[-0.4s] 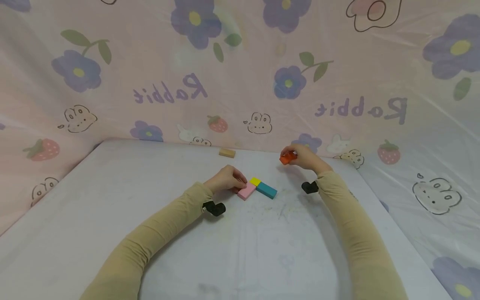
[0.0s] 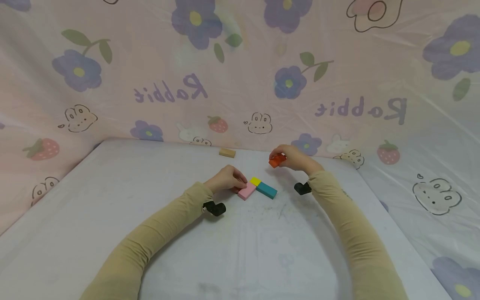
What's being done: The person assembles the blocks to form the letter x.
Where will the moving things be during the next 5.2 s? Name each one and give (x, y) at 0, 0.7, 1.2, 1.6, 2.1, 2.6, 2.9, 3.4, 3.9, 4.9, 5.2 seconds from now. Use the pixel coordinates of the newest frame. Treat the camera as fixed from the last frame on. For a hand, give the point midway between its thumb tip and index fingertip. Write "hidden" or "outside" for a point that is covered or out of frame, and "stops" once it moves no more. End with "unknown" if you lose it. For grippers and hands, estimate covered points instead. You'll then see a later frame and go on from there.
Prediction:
orange rectangular block: (277, 161) (263, 167) (261, 172) stops
right hand: (277, 163) (263, 170) (260, 174) (259, 176) (261, 175) (265, 168) (264, 168) (264, 172) (265, 173) (267, 170) (268, 170)

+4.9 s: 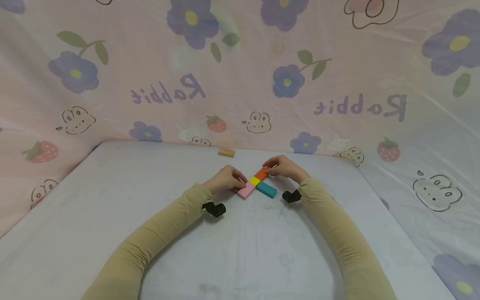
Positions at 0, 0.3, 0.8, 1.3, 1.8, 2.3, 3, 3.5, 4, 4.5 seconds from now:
left hand: (249, 185) (247, 183) (233, 162) (227, 161) (225, 156) (225, 150) (226, 152) (228, 155) stops

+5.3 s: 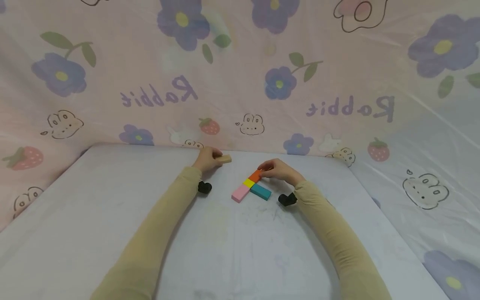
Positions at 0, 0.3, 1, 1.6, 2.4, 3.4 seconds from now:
natural wood rectangular block: (224, 159) (223, 160) (230, 169) (235, 174) (237, 178) (237, 178)
left hand: (223, 160) (222, 160) (230, 168) (234, 174) (237, 177) (238, 176)

